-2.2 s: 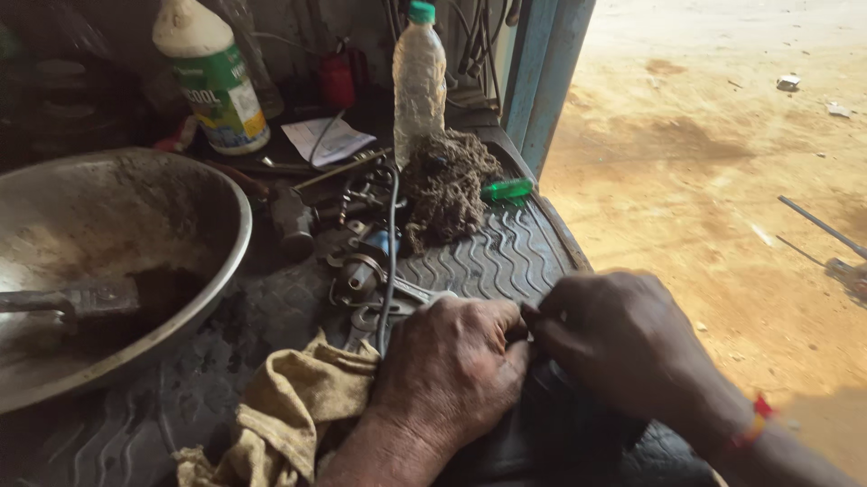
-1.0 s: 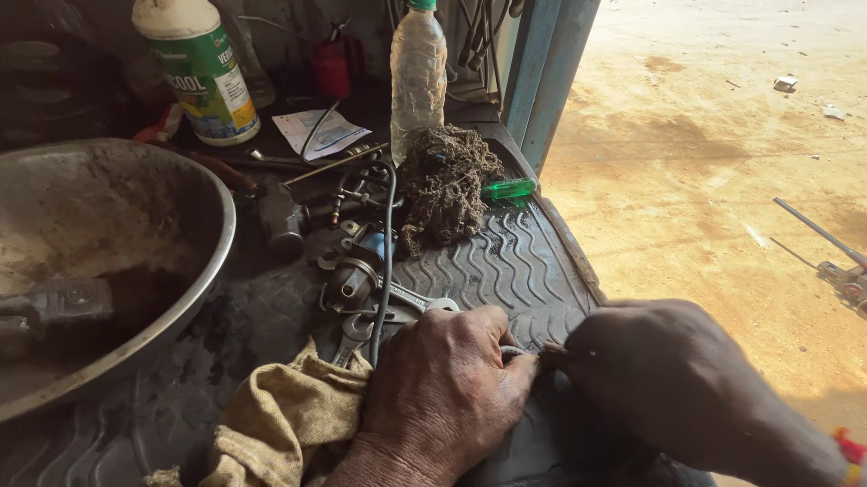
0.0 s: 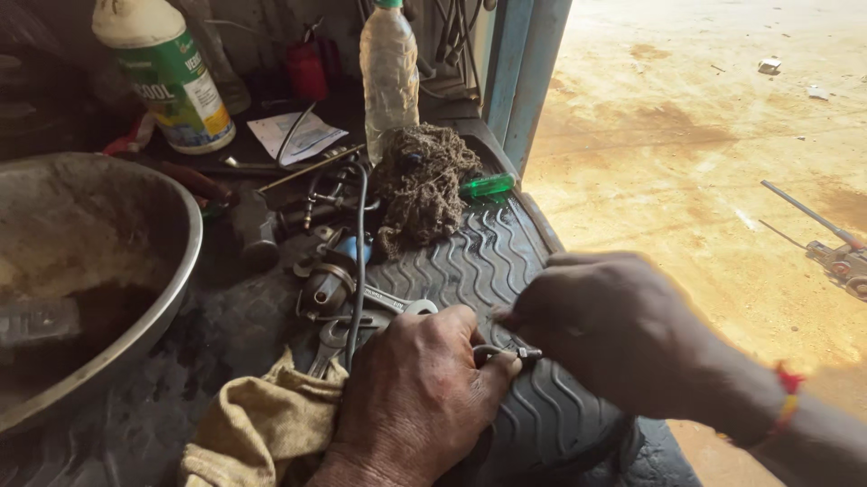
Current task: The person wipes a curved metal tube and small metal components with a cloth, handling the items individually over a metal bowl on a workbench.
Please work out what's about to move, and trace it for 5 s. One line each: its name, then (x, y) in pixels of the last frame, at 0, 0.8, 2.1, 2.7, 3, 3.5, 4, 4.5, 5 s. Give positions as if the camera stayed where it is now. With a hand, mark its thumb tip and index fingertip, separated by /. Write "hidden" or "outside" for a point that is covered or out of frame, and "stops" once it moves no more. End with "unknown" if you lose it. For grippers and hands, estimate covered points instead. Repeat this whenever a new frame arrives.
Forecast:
small brown scrap of emery cloth: (501, 317) (552, 324) (503, 336) (543, 341) (504, 334) (517, 338) (531, 345) (573, 308) (489, 329)
right hand: (522, 339)/(523, 335) (589, 354)/(594, 346) (534, 355)/(525, 338) (559, 350)/(559, 347) (525, 353)/(527, 345) (540, 358)/(537, 347) (540, 359)/(529, 346) (592, 332)/(587, 330) (516, 343)/(511, 329)

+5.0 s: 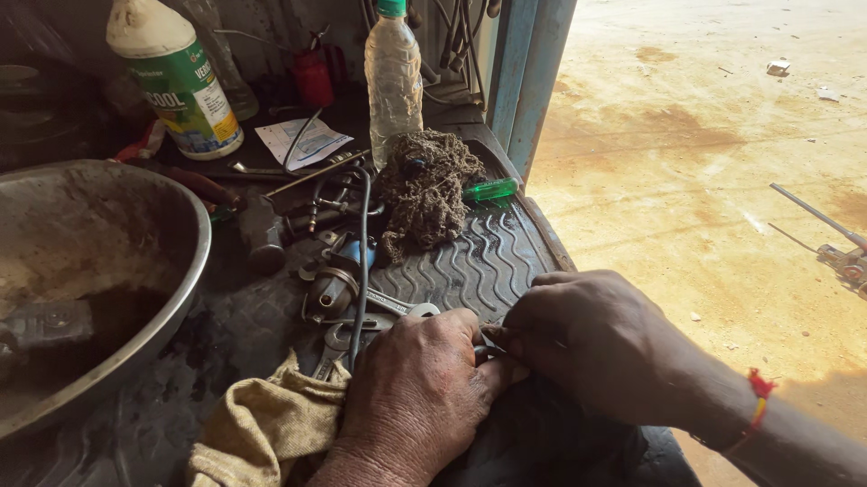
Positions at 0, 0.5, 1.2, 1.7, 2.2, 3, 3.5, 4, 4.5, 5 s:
small brown scrap of emery cloth: (493, 334) (482, 335) (538, 344) (555, 350) (519, 339) (495, 312) (487, 324) (483, 330) stops
left hand: (515, 367)/(476, 352) (530, 364)/(486, 353) (523, 369)/(470, 362) (515, 371)/(470, 357) (499, 360)/(466, 360) (510, 360)/(478, 341) (504, 357)/(478, 344) (500, 359)/(468, 359) (485, 358)/(476, 343) (498, 361)/(479, 345)
right hand: (520, 348)/(515, 334) (495, 339)/(496, 330) (551, 338)/(551, 333) (586, 371)/(589, 363) (550, 362)/(533, 345) (513, 333)/(516, 330) (517, 342)/(521, 331) (518, 351)/(529, 344) (514, 355)/(510, 347) (521, 344)/(515, 331)

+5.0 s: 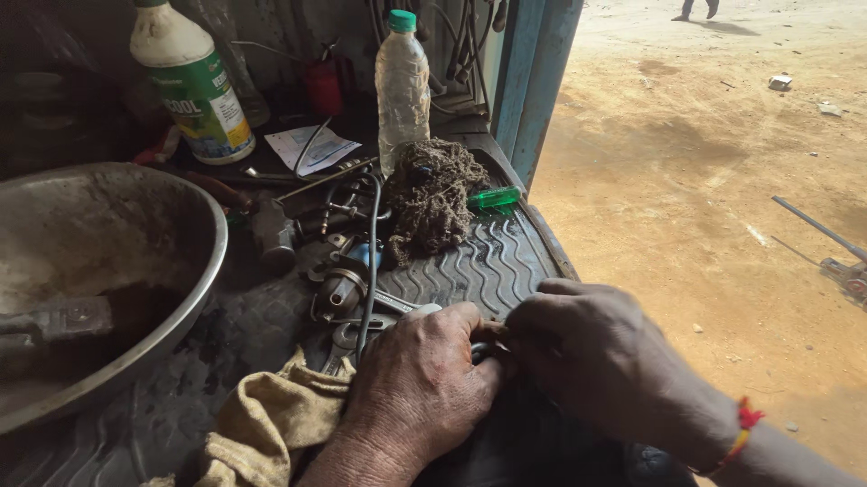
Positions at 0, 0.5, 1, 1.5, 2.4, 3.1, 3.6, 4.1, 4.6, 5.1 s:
small brown scrap of emery cloth: (490, 331) (560, 328) (507, 345) (511, 343) (558, 310) (507, 321) (488, 324) (489, 327) (495, 328) (492, 316)
left hand: (504, 360)/(485, 345) (522, 350)/(474, 359) (500, 365)/(465, 365) (500, 361)/(469, 359) (516, 358)/(466, 369) (508, 354)/(466, 363) (516, 357)/(478, 356) (504, 364)/(468, 363) (501, 363)/(472, 364) (516, 356)/(500, 327)
right hand: (527, 344)/(520, 331) (573, 347)/(574, 338) (531, 373)/(532, 357) (531, 367)/(529, 353) (561, 329)/(571, 325) (528, 351)/(528, 338) (516, 340)/(518, 331) (512, 344)/(522, 336) (521, 343)/(519, 331) (498, 323)/(507, 317)

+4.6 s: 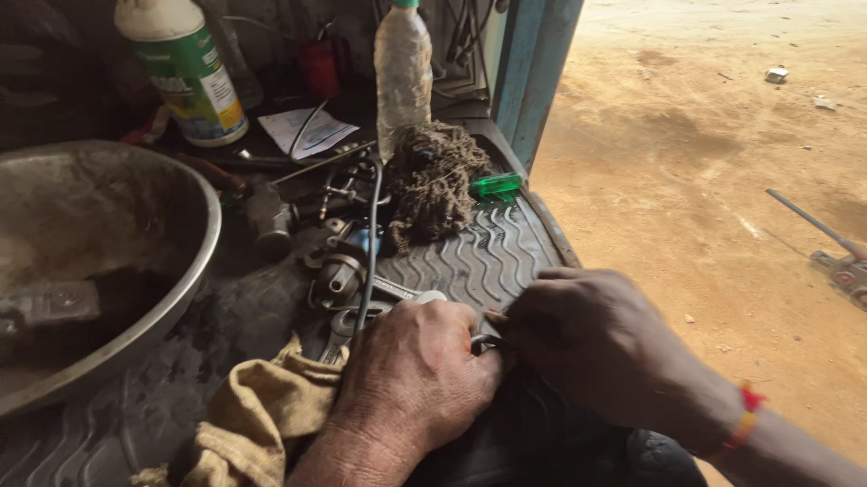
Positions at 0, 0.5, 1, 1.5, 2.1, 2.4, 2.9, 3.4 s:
curved metal tube with end fittings: (367, 289) (371, 293) (385, 277) (385, 270) (363, 271) (351, 265) (327, 149) (463, 261)
small brown scrap of emery cloth: (494, 319) (492, 307) (504, 302) (520, 277) (583, 235) (549, 245) (559, 245) (663, 229)
left hand: (501, 355)/(471, 355) (516, 348)/(500, 318) (497, 349)/(488, 328) (496, 352)/(492, 335) (504, 319)/(506, 307) (508, 343)/(506, 321) (248, 139)/(273, 145) (263, 136)/(314, 183)
right hand: (521, 334)/(519, 322) (499, 314)/(508, 308) (506, 311)/(520, 313) (534, 291)/(525, 293) (591, 254)/(574, 245) (557, 258)/(548, 248) (564, 265)/(558, 252) (639, 263)/(620, 259)

